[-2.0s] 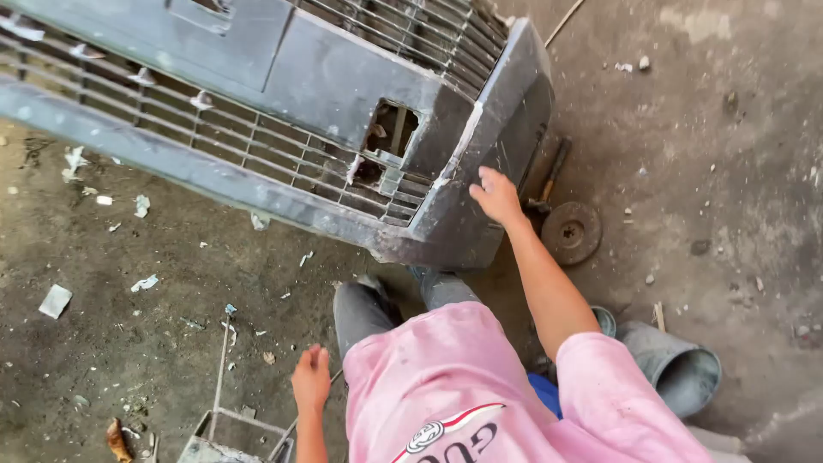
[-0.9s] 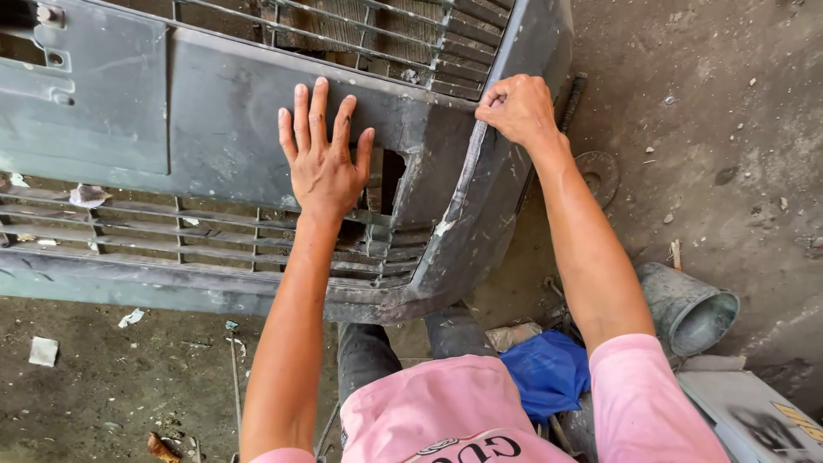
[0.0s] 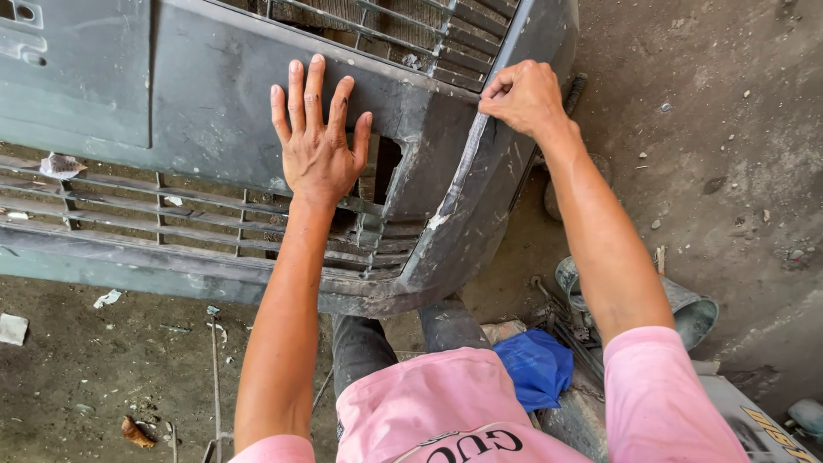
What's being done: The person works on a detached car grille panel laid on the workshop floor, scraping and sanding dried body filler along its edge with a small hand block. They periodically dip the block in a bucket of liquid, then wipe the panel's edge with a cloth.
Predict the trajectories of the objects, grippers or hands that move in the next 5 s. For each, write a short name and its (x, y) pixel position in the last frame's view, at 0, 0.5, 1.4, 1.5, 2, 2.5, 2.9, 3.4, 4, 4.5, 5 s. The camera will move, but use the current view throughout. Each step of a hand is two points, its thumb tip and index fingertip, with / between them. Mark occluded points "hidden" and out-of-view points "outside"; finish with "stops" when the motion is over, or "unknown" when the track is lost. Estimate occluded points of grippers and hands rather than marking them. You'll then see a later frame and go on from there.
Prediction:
right hand: (486, 104)/(487, 98) (476, 154)/(486, 148) (490, 167)/(484, 166) (479, 148)/(482, 145) (468, 144)/(473, 154) (490, 122)/(500, 93) (485, 104)/(486, 93) (496, 99)/(489, 92) (483, 114)/(483, 103) (490, 102)/(488, 93) (488, 98)/(485, 95)

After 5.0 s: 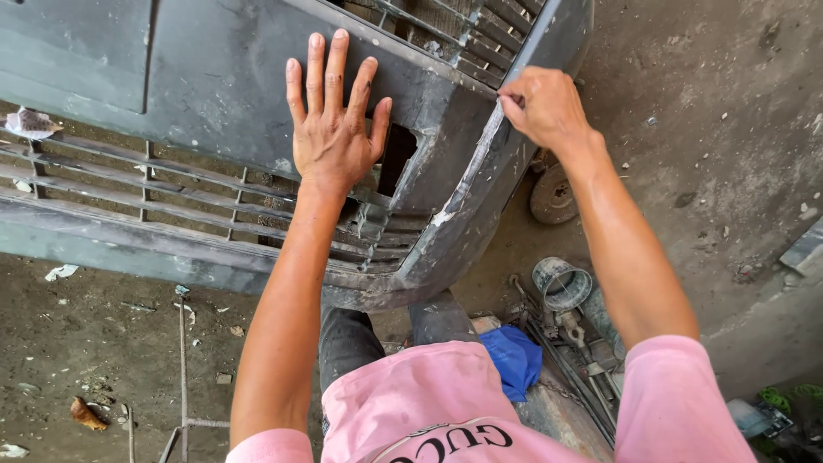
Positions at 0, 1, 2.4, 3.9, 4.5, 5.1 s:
right hand: (506, 98)/(503, 94) (507, 107)/(515, 105) (492, 155)/(495, 153) (482, 144)/(485, 136) (446, 202)/(465, 171) (482, 145)/(492, 130)

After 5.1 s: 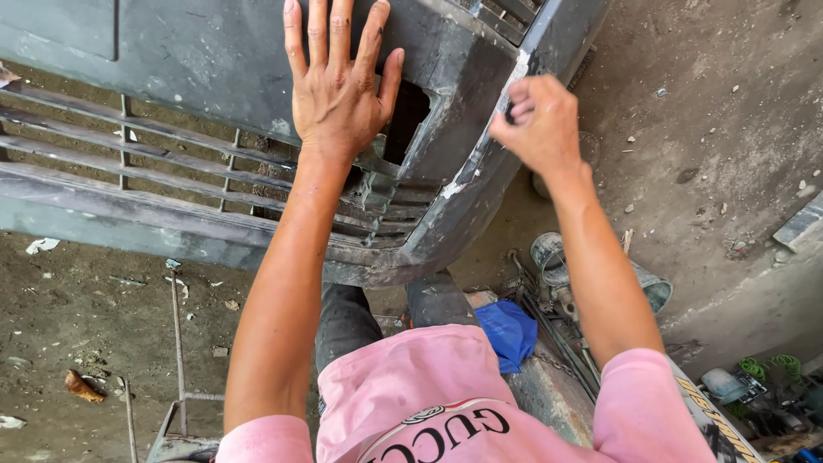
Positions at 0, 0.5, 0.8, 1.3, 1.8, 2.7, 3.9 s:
left hand: (387, 53)/(375, 3) (389, 51)/outside (392, 52)/(385, 1) (396, 55)/(388, 5) (398, 52)/outside (402, 60)/(386, 5) (408, 61)/(388, 23)
right hand: (498, 112)/(510, 95) (484, 178)/(480, 136) (487, 200)/(483, 189) (473, 182)/(484, 162) (442, 189)/(478, 169) (445, 194)/(456, 192) (449, 194)/(457, 204)

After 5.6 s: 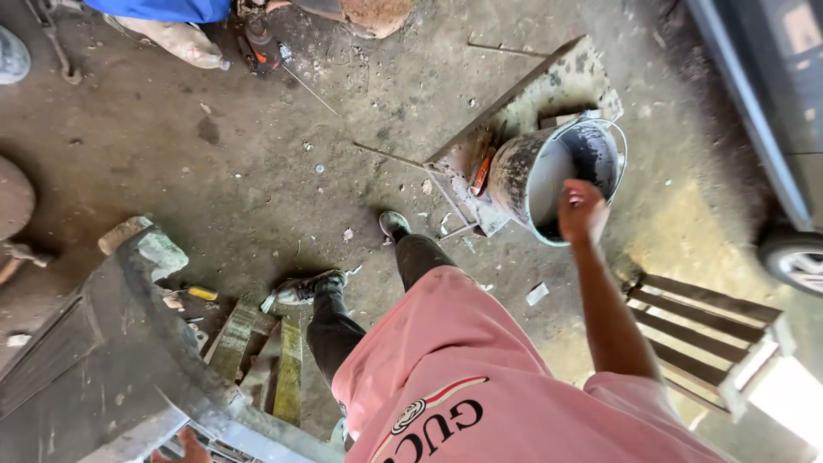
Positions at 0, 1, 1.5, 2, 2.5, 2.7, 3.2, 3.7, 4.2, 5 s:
dark folded sandpaper pad: hidden (571, 186) (559, 150) hidden hidden hidden hidden (557, 187) (562, 167) (595, 173)
brownish worn sandpaper sheet: hidden hidden hidden hidden (596, 152) (577, 153) (577, 153) hidden hidden hidden
left hand: (173, 425)/(137, 452) (344, 389)/(334, 390) (368, 385)/(354, 386) (374, 391)/(360, 391) (378, 381)/(360, 385) (381, 386)/(365, 387) (379, 389)/(364, 389) (374, 395)/(361, 394) (375, 394)/(363, 393) (384, 374)/(371, 374)
right hand: (565, 190)/(567, 183) (581, 187)/(575, 162) (509, 210)/(512, 181) (531, 194)/(543, 162) (574, 182)/(567, 170) (546, 199)/(542, 184) (508, 206)/(524, 180) (571, 192)/(563, 184) (578, 172)/(589, 163) (619, 160)/(602, 153)

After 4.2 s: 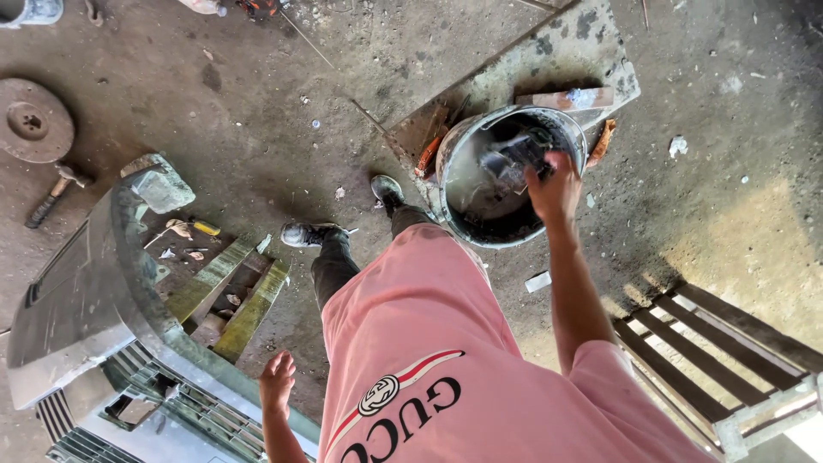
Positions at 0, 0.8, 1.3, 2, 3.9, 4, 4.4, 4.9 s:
dark folded sandpaper pad: (517, 159) (538, 175) (523, 167) (530, 179) hidden hidden (136, 213) (71, 370)
left hand: (289, 354)/(285, 350) (295, 339)/(289, 336) (502, 191)/(484, 170) (511, 191)/(505, 179) (164, 405)/(166, 406) (145, 427)/(146, 430) (110, 460)/outside (118, 452)/(121, 462)
right hand: (526, 169)/(544, 159) (556, 165)/(546, 152) (527, 182)/(528, 166) (534, 182)/(535, 167) unknown

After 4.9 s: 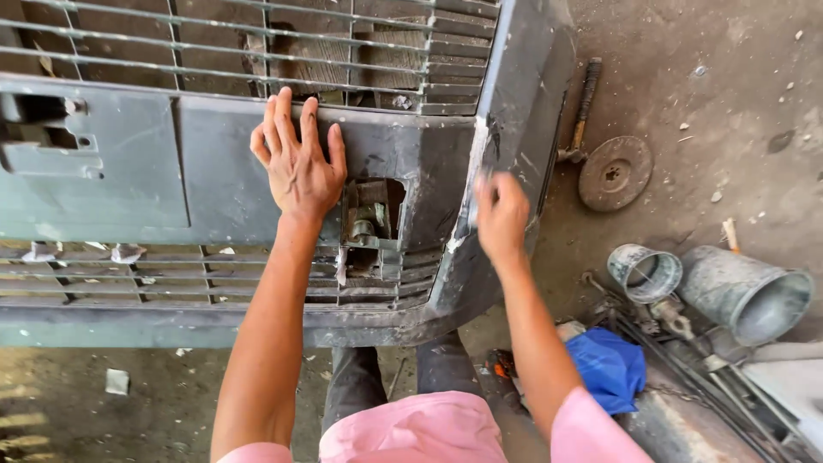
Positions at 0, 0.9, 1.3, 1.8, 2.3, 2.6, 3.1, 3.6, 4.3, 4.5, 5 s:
dark folded sandpaper pad: (480, 197) (485, 130) (558, 100) (515, 185) (491, 140) (490, 124) (477, 190) (485, 155) (478, 184) (479, 142) (477, 187)
right hand: (478, 180)/(489, 187) (472, 144)/(483, 156) (551, 104)/(563, 100) (508, 177)/(521, 181) (476, 139)/(488, 141) (476, 129)/(489, 132) (466, 171)/(478, 174) (473, 153)/(488, 158) (468, 167)/(481, 170) (469, 145)/(482, 148) (465, 161)/(478, 164)

